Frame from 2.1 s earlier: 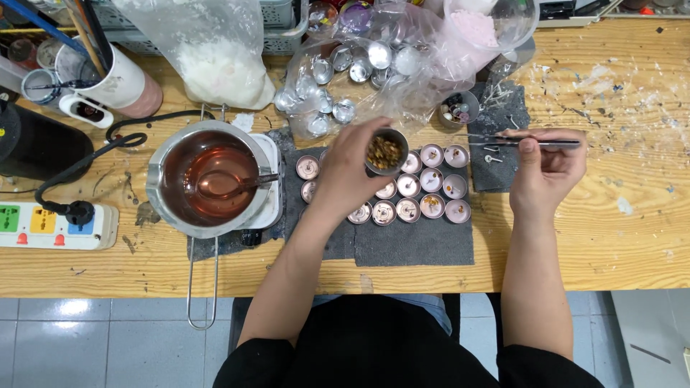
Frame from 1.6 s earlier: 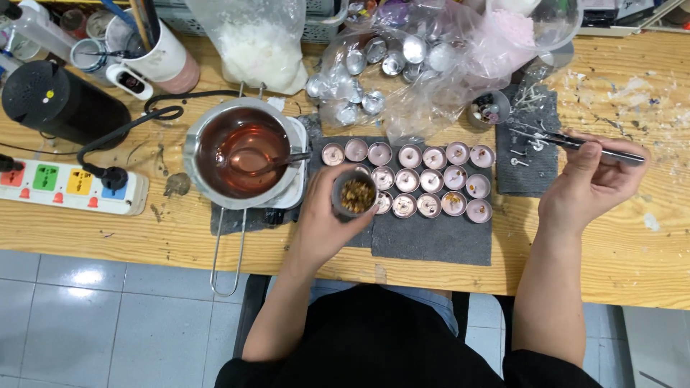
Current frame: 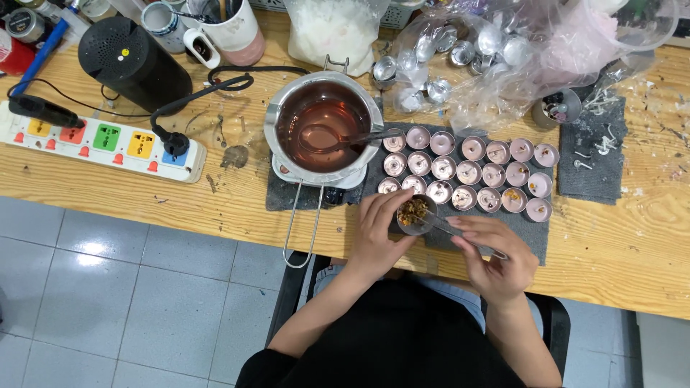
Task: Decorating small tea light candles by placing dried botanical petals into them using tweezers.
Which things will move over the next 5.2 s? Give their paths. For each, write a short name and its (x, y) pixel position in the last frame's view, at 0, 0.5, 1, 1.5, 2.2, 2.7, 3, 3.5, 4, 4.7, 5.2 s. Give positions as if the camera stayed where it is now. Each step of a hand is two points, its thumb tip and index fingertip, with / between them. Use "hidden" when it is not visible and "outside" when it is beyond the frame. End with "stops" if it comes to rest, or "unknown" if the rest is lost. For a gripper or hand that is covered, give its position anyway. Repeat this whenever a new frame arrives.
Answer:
metal tweezers: (464, 236) (459, 228) (480, 217) (478, 214) (453, 169) (453, 170) (464, 171) (468, 170) (468, 167) (507, 191) (450, 222)
right hand: (448, 237)/(468, 233) (448, 225)/(464, 225) (483, 214)/(497, 214) (483, 211)/(498, 210) (450, 165)/(462, 160) (449, 165)/(459, 160) (461, 168)/(476, 162) (466, 166)/(480, 162) (465, 163)/(480, 161) (499, 186)/(514, 183) (433, 227)/(444, 219)

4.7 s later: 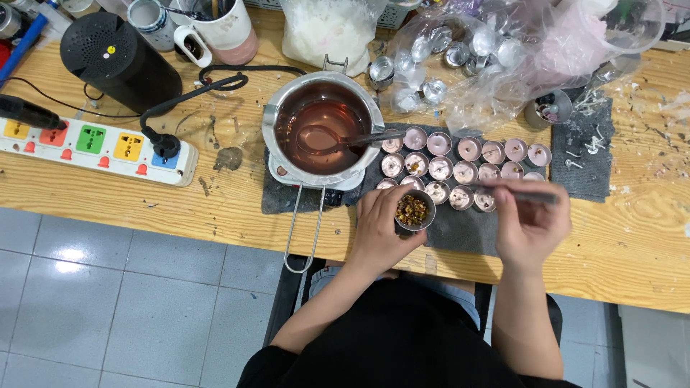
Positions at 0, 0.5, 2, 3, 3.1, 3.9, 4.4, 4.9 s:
small metal cup of dried petals: (414, 210) (416, 211) (435, 198) (430, 223) (431, 222) (422, 213) (422, 215) (431, 197)
metal tweezers: (509, 193) (453, 224) (492, 210) (453, 153) (447, 152) (449, 158) (454, 160) (538, 165)
left hand: (422, 233)/(408, 185) (425, 231)/(417, 188) (441, 217)/(431, 169) (438, 241)/(430, 196) (437, 241)/(432, 196) (434, 230)/(415, 188) (430, 234)/(414, 187) (437, 219)/(421, 169)
right hand: (501, 188)/(515, 185) (435, 229)/(447, 221) (493, 205)/(508, 203) (451, 149)/(463, 144) (442, 150)/(453, 143) (445, 157)/(454, 147) (447, 159)/(461, 151) (523, 162)/(542, 162)

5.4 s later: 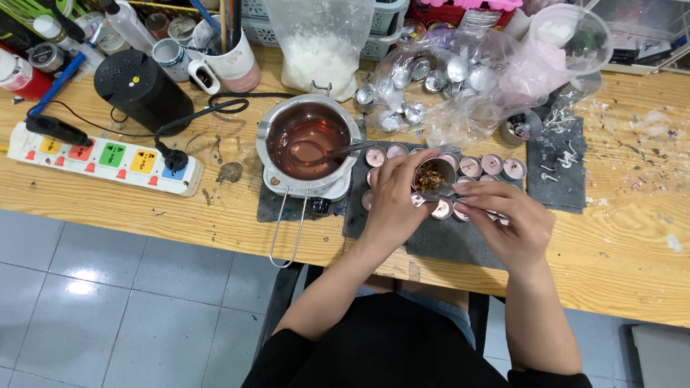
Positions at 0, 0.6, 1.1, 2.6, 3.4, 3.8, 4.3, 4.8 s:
small metal cup of dried petals: (433, 178) (437, 168) (432, 172) (434, 187) (445, 168) stops
metal tweezers: (469, 206) (482, 170) (511, 159) (514, 145) (487, 170) (494, 174) (477, 178) (492, 176)
left hand: (436, 205)/(433, 152) (442, 194)/(435, 142) (439, 199)/(426, 145) (434, 216)/(428, 153) (440, 202)/(445, 131) (438, 201)/(444, 135) (438, 201)/(443, 138) (440, 202)/(441, 140)
right hand: (455, 203)/(473, 198) (481, 167)/(494, 164) (512, 153)/(528, 155) (509, 138)/(524, 138) (483, 169)/(496, 167) (491, 165)/(506, 163) (470, 180)/(482, 178) (497, 172)/(513, 170)

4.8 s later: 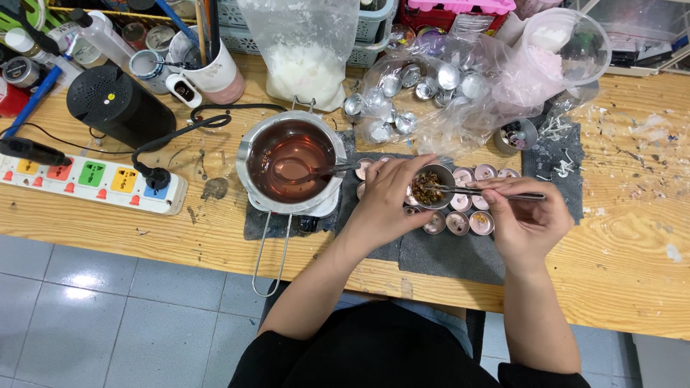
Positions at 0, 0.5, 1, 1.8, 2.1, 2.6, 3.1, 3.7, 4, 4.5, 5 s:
small metal cup of dried petals: (432, 186) (444, 237) (442, 236) (420, 204) (421, 192) (415, 190) (386, 225) (358, 259) (362, 255) (370, 251) (423, 202)
metal tweezers: (485, 193) (457, 154) (419, 143) (504, 158) (458, 211) (453, 199) (478, 191) (417, 212) (401, 216) (442, 204) (487, 213)
left hand: (432, 218)/(431, 155) (436, 261)/(455, 209) (432, 258)/(453, 207) (417, 232)/(415, 153) (421, 218)/(418, 161) (421, 216)/(415, 166) (395, 247)/(385, 193) (364, 282)/(360, 218) (367, 277)/(359, 213) (376, 275)/(366, 209) (422, 229)/(424, 166)
right hand: (490, 189)/(507, 187) (457, 149)/(469, 142) (416, 143)/(426, 136) (505, 153)/(521, 152) (452, 215)/(467, 210) (447, 197)/(458, 196) (484, 184)/(500, 184) (423, 211)/(431, 205) (397, 218)/(406, 211) (433, 209)/(444, 204) (484, 213)/(506, 207)

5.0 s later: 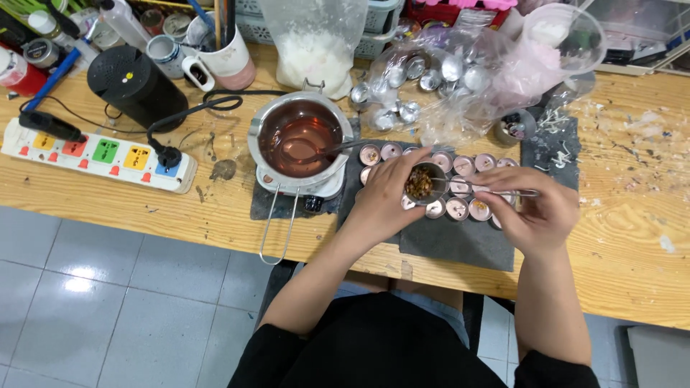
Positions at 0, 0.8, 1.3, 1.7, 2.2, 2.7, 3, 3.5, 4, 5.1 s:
small metal cup of dried petals: (425, 183) (429, 162) (408, 142) (411, 135) (410, 138) (428, 155) (431, 161) (430, 162) (416, 158) (426, 170)
metal tweezers: (485, 189) (481, 159) (484, 145) (462, 150) (463, 153) (521, 160) (470, 172) (473, 162) (507, 146) (485, 143)
left hand: (424, 210)/(426, 147) (428, 192)/(436, 128) (415, 163)/(407, 113) (421, 154)/(406, 108) (419, 157)/(406, 109) (428, 185)/(425, 124) (433, 188)/(432, 130) (432, 191)/(432, 133) (427, 181)/(423, 132) (431, 197)/(439, 152)
right hand: (483, 189)/(504, 182) (482, 157)/(495, 153) (493, 139)/(506, 137) (455, 150)/(464, 143) (457, 151)/(465, 145) (512, 147)/(528, 148) (454, 172)/(469, 167) (471, 161)/(483, 157) (513, 139)/(531, 138) (481, 139)/(492, 133)

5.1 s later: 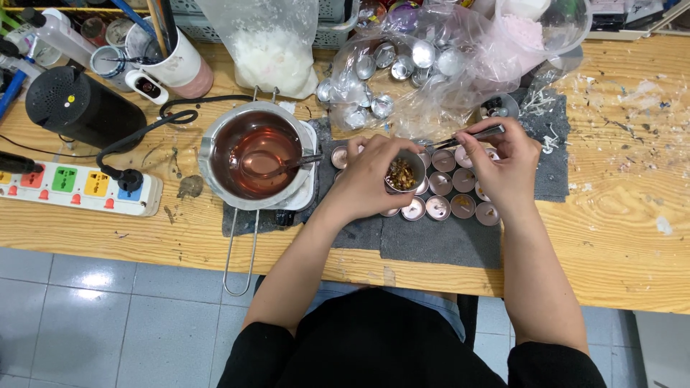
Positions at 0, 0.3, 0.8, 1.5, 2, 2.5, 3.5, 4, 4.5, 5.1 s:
small metal cup of dried petals: (404, 172) (404, 174) (404, 174) (403, 174) (403, 171) (399, 155) (411, 167) (401, 156) (407, 162) (410, 167)
metal tweezers: (466, 138) (462, 139) (458, 141) (463, 142) (463, 144) (527, 125) (504, 118) (491, 161) (442, 191) (452, 190)
left hand: (412, 202)/(416, 152) (410, 203)/(415, 157) (407, 203)/(418, 155) (408, 205)/(418, 157) (406, 201)/(418, 152) (407, 181)/(390, 123) (420, 191)/(413, 144) (406, 180)/(394, 132) (411, 187)/(403, 139) (416, 188)/(399, 142)
right hand: (461, 134)/(473, 127) (461, 133)/(472, 127) (459, 137)/(469, 131) (462, 137)/(473, 131) (465, 143)/(474, 133) (517, 119)/(534, 119) (550, 132)/(526, 129) (486, 163)/(490, 156) (423, 193)/(430, 178) (437, 184)/(447, 180)

